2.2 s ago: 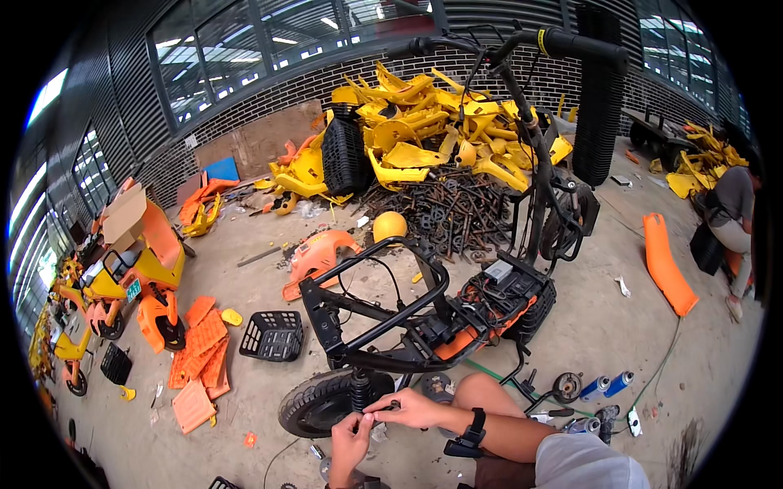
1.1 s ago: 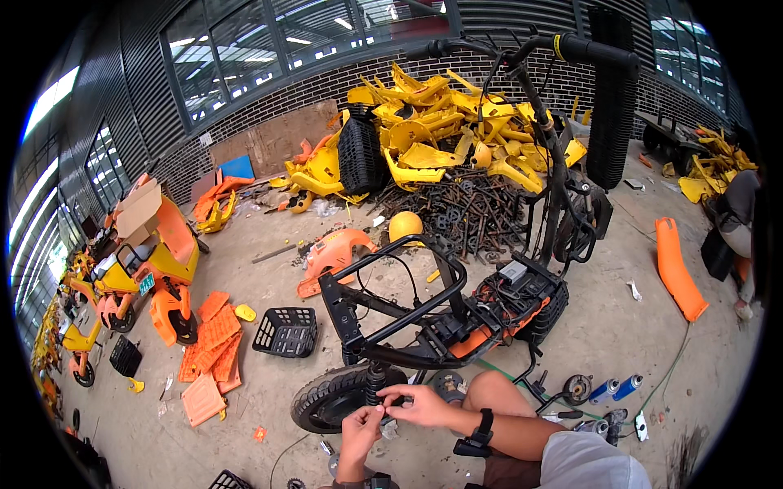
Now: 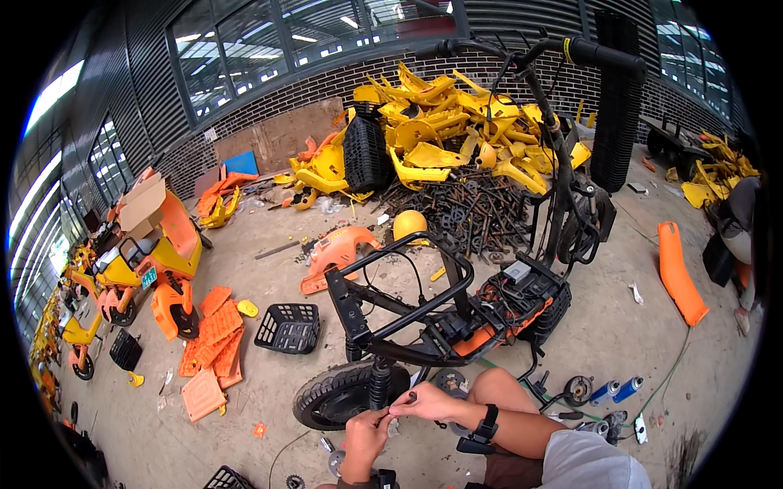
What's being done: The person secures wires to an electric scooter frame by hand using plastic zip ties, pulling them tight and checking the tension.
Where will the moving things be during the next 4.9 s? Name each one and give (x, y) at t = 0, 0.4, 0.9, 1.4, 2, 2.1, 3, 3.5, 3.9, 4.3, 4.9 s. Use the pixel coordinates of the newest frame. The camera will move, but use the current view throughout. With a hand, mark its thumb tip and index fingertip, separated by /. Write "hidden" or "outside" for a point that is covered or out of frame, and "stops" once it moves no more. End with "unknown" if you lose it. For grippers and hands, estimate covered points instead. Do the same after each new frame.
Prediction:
left hand: (392, 416)/(388, 409) (394, 412)/(391, 407) (383, 407)/(388, 411) (383, 410)/(390, 420) (390, 410)/(384, 406) (390, 411)/(385, 405) (385, 413)/(391, 421) (387, 414)/(391, 409) (382, 413)/(389, 409) (382, 412)/(394, 424) (391, 411)/(388, 405)

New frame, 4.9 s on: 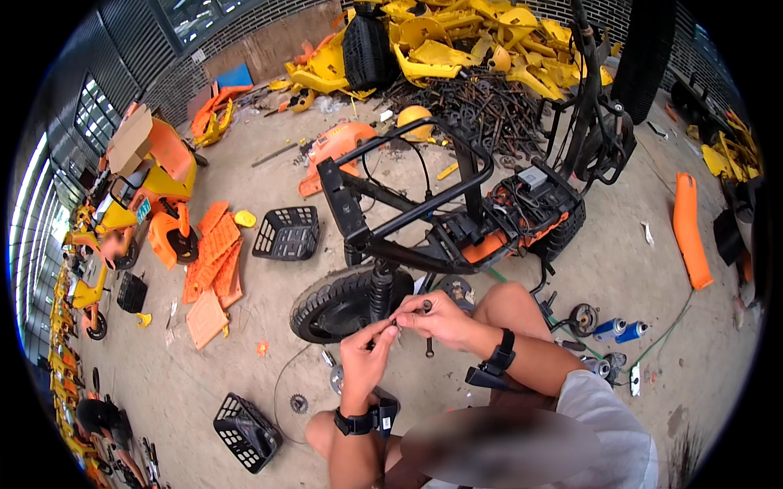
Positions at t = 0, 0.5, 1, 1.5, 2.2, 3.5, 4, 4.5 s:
long dark metal bolt: (416, 309) (418, 312) (430, 289) (426, 294) (426, 298) (373, 202) stops
small dark metal fastener: (393, 322) (393, 324) (397, 338) (394, 324) (381, 322) hidden hidden hidden
left hand: (393, 327)/(390, 319) (390, 327)/(389, 323) (372, 309)/(403, 304) (387, 325)/(393, 304) (370, 311)/(386, 311) (402, 316)/(403, 314) stops
right hand: (398, 316)/(392, 319) (399, 317)/(387, 319) (415, 285)/(408, 292) (410, 296)/(404, 296) (407, 298)/(404, 304) (366, 214)/(362, 210) stops

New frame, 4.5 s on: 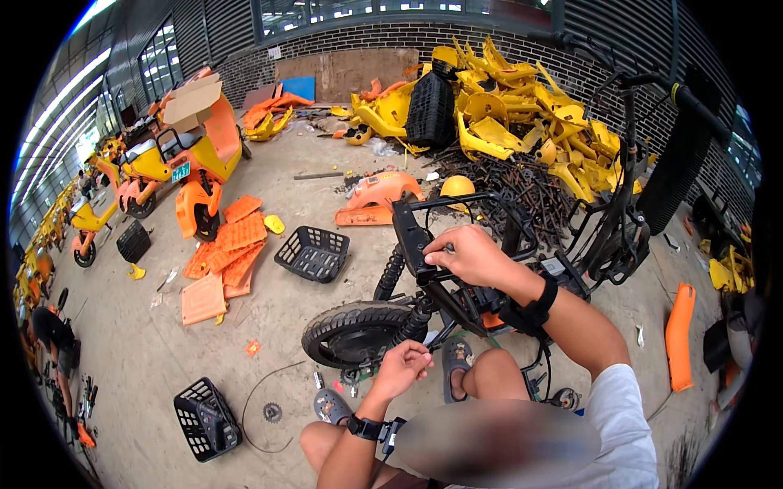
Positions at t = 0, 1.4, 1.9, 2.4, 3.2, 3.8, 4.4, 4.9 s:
long dark metal bolt: (443, 249) (446, 252) (443, 250) (446, 336) (450, 345) stops
small dark metal fastener: hidden hidden hidden (405, 338) (424, 353) stops
left hand: (429, 355)/(428, 355) (428, 357)/(427, 356) (425, 354)/(425, 352) (401, 345)/(397, 330) (424, 359)/(422, 346) (424, 367)/(418, 349) stops
right hand: (431, 259)/(430, 253) (429, 261)/(430, 252) (430, 256)/(426, 249) (430, 331)/(419, 329) (433, 342)/(424, 339) (427, 345)/(421, 344) stops

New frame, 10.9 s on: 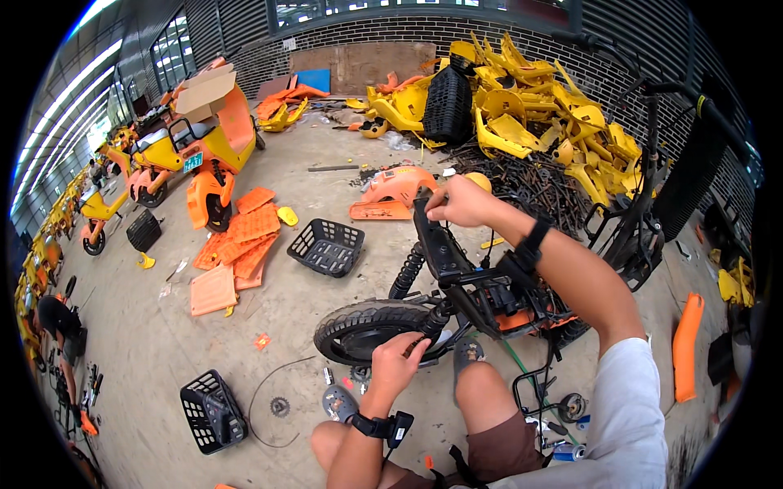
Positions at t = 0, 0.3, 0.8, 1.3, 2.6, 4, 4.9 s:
long dark metal bolt: (440, 203) (469, 249) (472, 250) (471, 251) (471, 245) hidden (448, 343)
left hand: (428, 342)/(421, 336) (429, 345)/(423, 338) (432, 343)/(425, 338) (430, 346)/(422, 340) (430, 346)/(420, 341) (408, 331)/(418, 338) (415, 343)/(421, 343)
right hand: (436, 218)/(433, 211) (460, 260)/(453, 253) (460, 263)/(454, 255) (456, 266)/(457, 255) (453, 260)/(459, 252) (459, 286)/(457, 290) (431, 347)/(423, 337)

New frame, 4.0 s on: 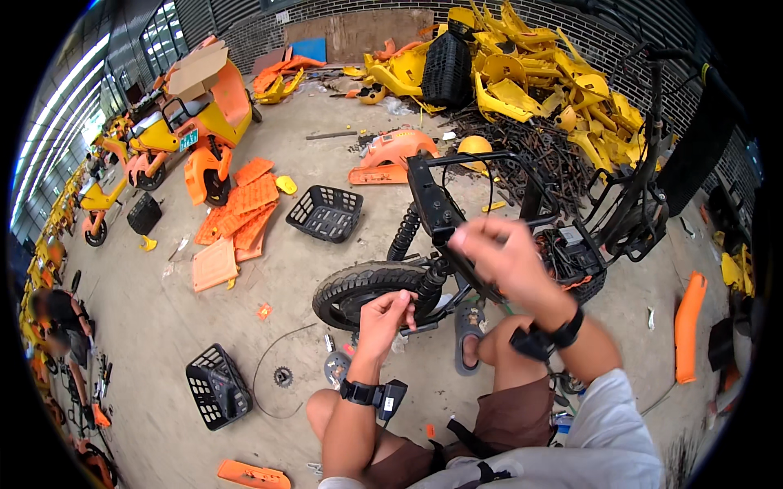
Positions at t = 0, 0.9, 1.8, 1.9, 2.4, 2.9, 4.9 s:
long dark metal bolt: hidden (445, 304) (455, 300) (452, 302) (468, 213) (451, 215) (478, 204)
left hand: (404, 292)/(415, 299) (411, 305)/(418, 304) (422, 309)/(430, 307) (423, 309)/(429, 310) (430, 308)/(430, 310) (431, 315)/(430, 315) (441, 321)/(438, 318)
right hand: (452, 240)/(451, 246) (427, 308)/(419, 298) (440, 317)/(435, 301) (441, 317)/(435, 303) (452, 222)/(447, 212) (447, 223)/(440, 215) (462, 216)/(460, 208)

